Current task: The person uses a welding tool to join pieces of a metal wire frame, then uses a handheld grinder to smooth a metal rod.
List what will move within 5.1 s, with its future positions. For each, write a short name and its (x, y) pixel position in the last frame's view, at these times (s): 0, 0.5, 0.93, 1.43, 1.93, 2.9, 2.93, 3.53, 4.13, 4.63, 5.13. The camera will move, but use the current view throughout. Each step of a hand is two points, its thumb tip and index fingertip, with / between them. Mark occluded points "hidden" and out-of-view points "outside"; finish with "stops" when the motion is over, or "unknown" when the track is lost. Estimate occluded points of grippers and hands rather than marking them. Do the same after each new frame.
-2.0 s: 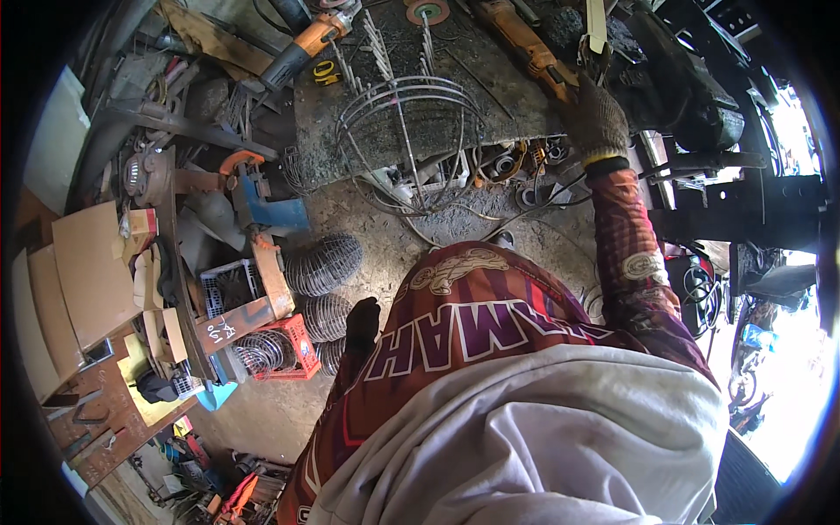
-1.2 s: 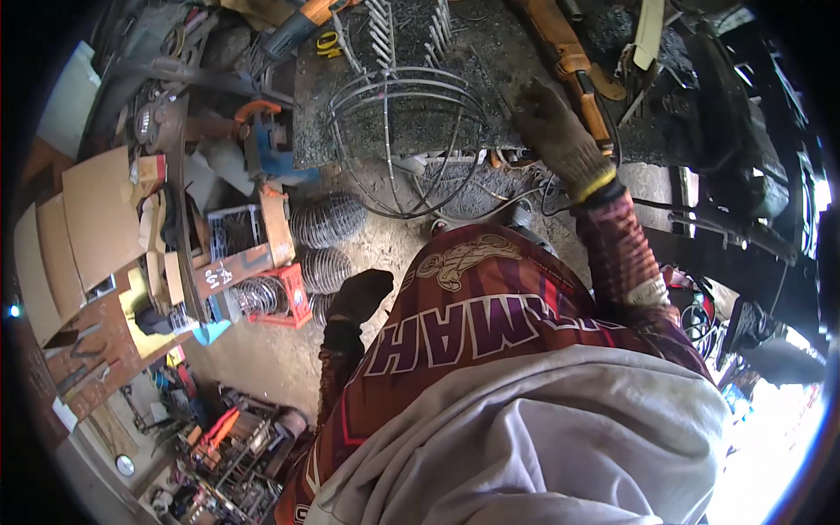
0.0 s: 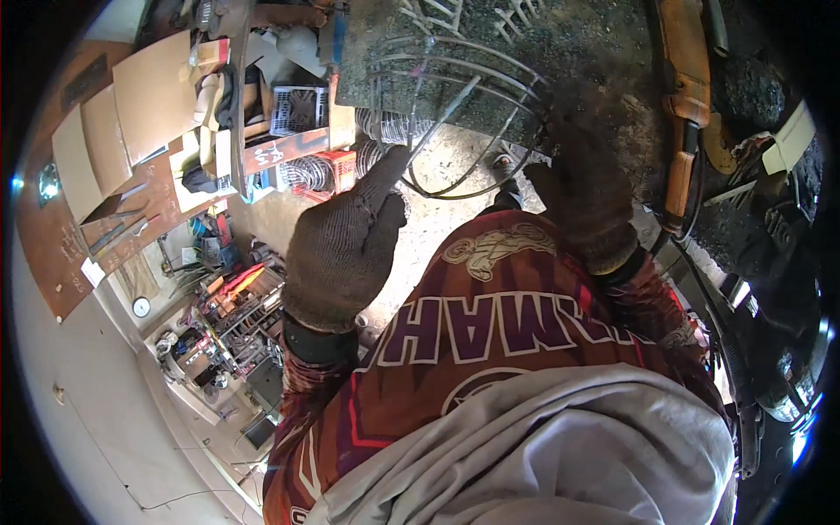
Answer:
short straight metal rod: (440, 122) (452, 107) (462, 91) (460, 95) (463, 95) (462, 94) (461, 94) (464, 94) (460, 93) (463, 91) (459, 98)
left hand: (390, 205)/(399, 151) (391, 178)/(404, 134) (416, 165)/(421, 126) (424, 158)/(421, 123) (428, 165)/(424, 131) (419, 163)/(419, 126) (420, 164)/(419, 127) (428, 163)/(424, 127) (427, 158)/(422, 130) (430, 154)/(427, 123) (433, 144)/(428, 117)

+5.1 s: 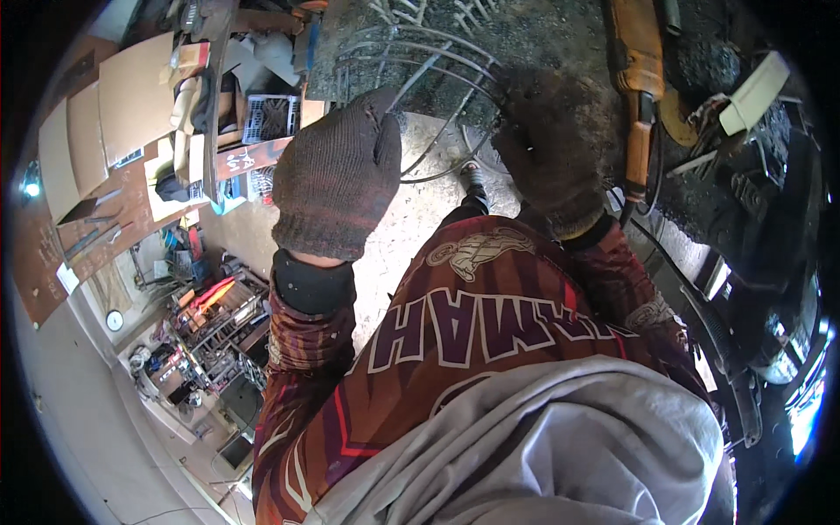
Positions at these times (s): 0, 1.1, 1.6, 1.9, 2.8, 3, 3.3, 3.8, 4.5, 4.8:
curved metal wire frame: (417, 81) (439, 99) stops
welding electrode holder: (742, 387) (741, 371) (727, 413) (720, 437) (620, 217) (624, 203) (626, 182) (623, 179) (621, 186) (636, 186)
left hand: (392, 119)/(388, 95) (400, 71)/(390, 61) (403, 77)/(396, 67) (415, 78)/(407, 62) (387, 111)/(383, 91) (383, 117)/(381, 94) (386, 117)/(384, 90) (371, 121)/(374, 96) (364, 116)/(351, 94) (380, 116)/(370, 91)
right hand: (506, 138)/(513, 102) (727, 296)/(725, 293) (737, 400)/(741, 369) (703, 392)/(734, 371) (574, 238)/(585, 186) (591, 210)/(574, 188) (598, 194)/(571, 182) (592, 200)/(566, 174) (598, 196)/(567, 182) (616, 196)/(580, 184)

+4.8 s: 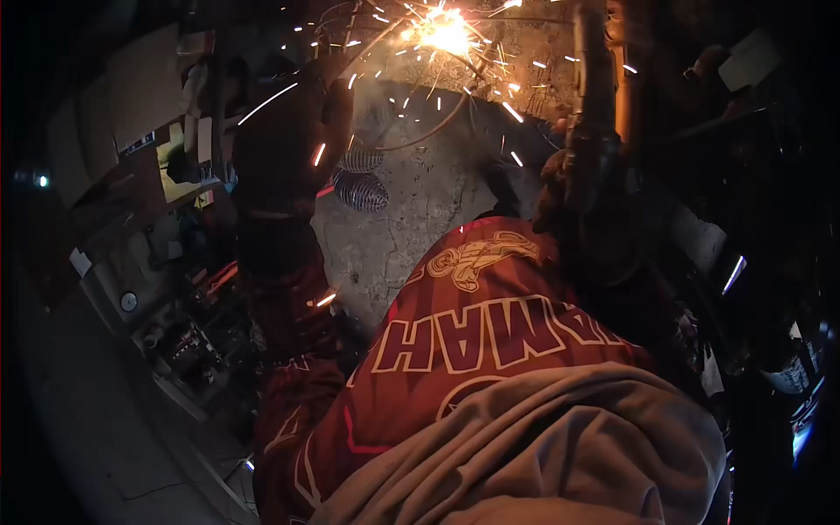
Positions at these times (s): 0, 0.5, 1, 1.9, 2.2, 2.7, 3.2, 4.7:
welding electrode holder: (591, 118) (567, 117) (558, 114) (560, 118) (555, 116) (547, 115) (561, 116) (568, 115)
right hand: (601, 158)/(561, 146) (555, 166)/(546, 140) (566, 162)/(544, 133) (555, 173)/(541, 147) (529, 201)/(532, 148) (548, 175)/(540, 132) (540, 182)/(541, 141) (594, 171)/(544, 139)

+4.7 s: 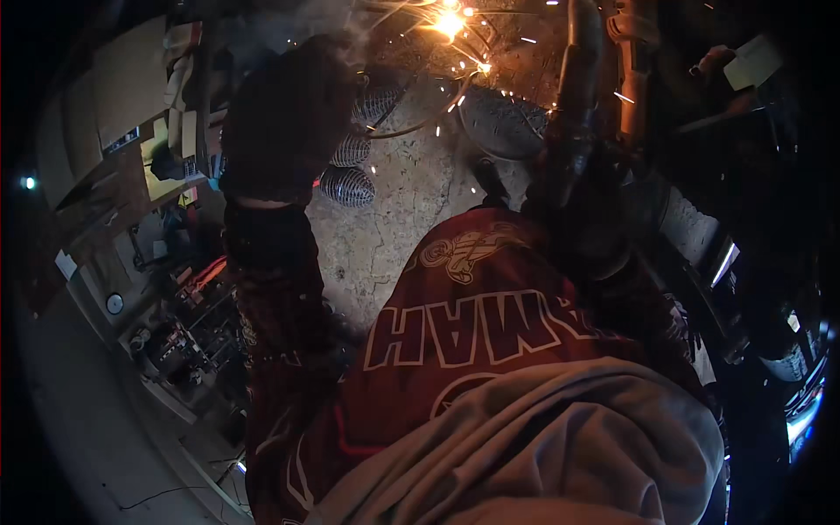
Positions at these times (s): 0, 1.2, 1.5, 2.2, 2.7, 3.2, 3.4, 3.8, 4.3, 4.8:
short straight metal rod: (381, 22) hidden hidden (376, 28) (360, 19) (346, 39) (338, 63) (336, 105) (341, 106) (368, 129)
welding electrode holder: (575, 105) (549, 104) (562, 101) (584, 113) (764, 363) (741, 454) (763, 398) (758, 356) (745, 350) (745, 350)
metal chipping hammer: (719, 118) (719, 118) (719, 118) (719, 118) (719, 118) (719, 118) (719, 118) (719, 118) (719, 118) (743, 109)
left hand: (343, 68)/(341, 48) (337, 81)/(329, 50) (336, 74)/(325, 56) (345, 65)/(336, 49) (311, 41)/(309, 33) (281, 88)/(297, 60) (282, 119)/(295, 94) (299, 149)/(304, 125) (301, 156)/(309, 129) (328, 180)/(332, 153)
right hand: (601, 162)/(549, 129) (568, 153)/(538, 125) (608, 149)/(540, 132) (549, 178)/(566, 127) (713, 380)/(745, 323) (738, 453)/(753, 424) (775, 385)/(774, 380) (768, 338)/(760, 351) (686, 210)/(712, 208) (700, 96)/(730, 117)

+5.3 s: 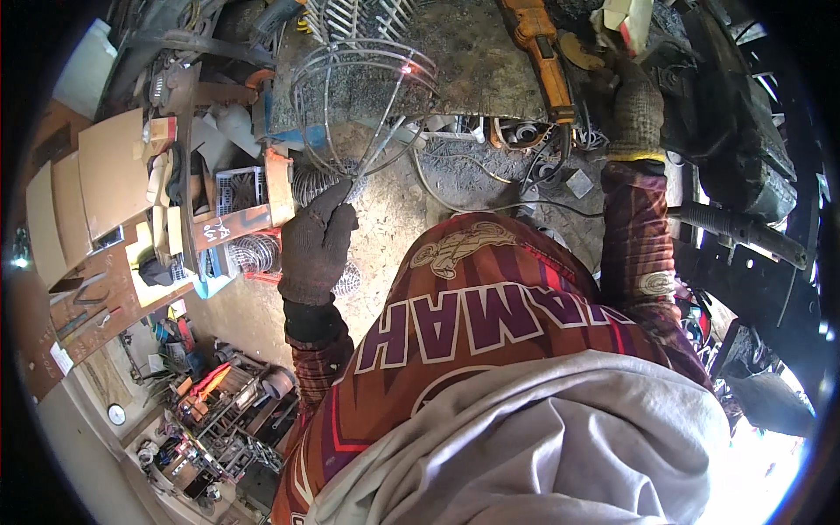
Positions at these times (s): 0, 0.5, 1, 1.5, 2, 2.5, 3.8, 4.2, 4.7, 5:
short straight metal rod: (374, 160) (373, 165) (365, 168) (361, 179) (362, 181) (363, 180) (356, 149) (363, 137) (363, 126) (387, 120)
metal chipping hammer: (659, 52) (688, 52) (474, 88) (477, 86) (461, 93) (479, 85) hidden (482, 56) stops
left hand: (346, 210)/(344, 188) (347, 214)/(346, 192) (343, 224)/(340, 202) (343, 231)/(340, 212) (343, 232)/(340, 212) (344, 232)/(340, 212) (340, 210)/(335, 186) (351, 197)/(344, 175) (349, 187)/(342, 165) (377, 183)/(370, 158)
right hand: (610, 59)/(610, 52) (649, 88)/(637, 76) (487, 142)/(485, 121) (487, 137)/(487, 113) (479, 145)/(481, 124) (481, 136)/(484, 113) (442, 80)/(409, 34) (438, 101)/(404, 50) (488, 57)/(478, 37) (476, 70)/(478, 49)

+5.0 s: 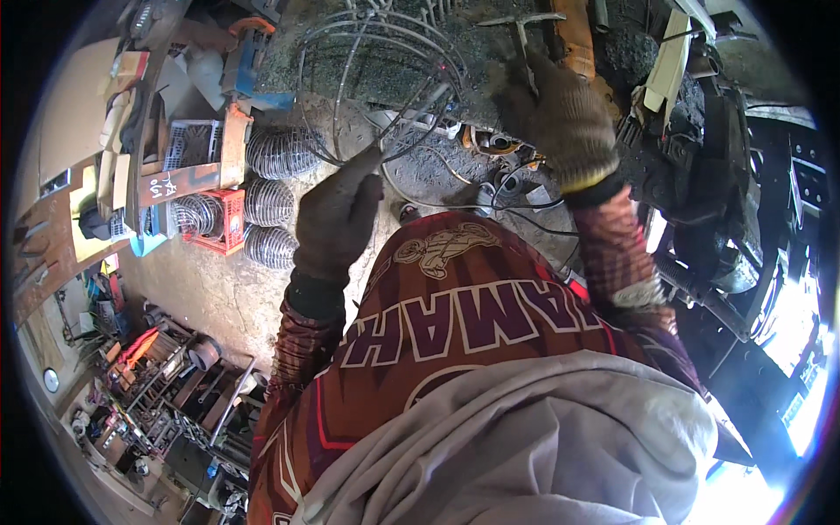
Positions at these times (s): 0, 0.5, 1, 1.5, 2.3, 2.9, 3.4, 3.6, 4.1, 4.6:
short straight metal rod: (404, 110) (450, 108) (460, 92) (457, 89) (455, 91) (389, 115) (310, 149) (309, 143) (349, 118) (377, 121)
left hand: (375, 177)/(373, 147) (453, 181)/(448, 135) (502, 192)/(484, 132) (494, 186)/(475, 127) (466, 193)/(463, 132) (408, 217)/(417, 176) (348, 221)/(347, 195) (348, 216)/(348, 190) (380, 198)/(379, 175) (399, 199)/(399, 177)
right hand: (511, 87)/(517, 65) (440, 152)/(434, 130) (472, 135)/(451, 115) (457, 130)/(446, 114) (445, 129)/(444, 116) (516, 103)/(533, 83) (473, 185)/(477, 153) (469, 197)/(470, 160) (468, 201)/(463, 161) (485, 199)/(475, 159)

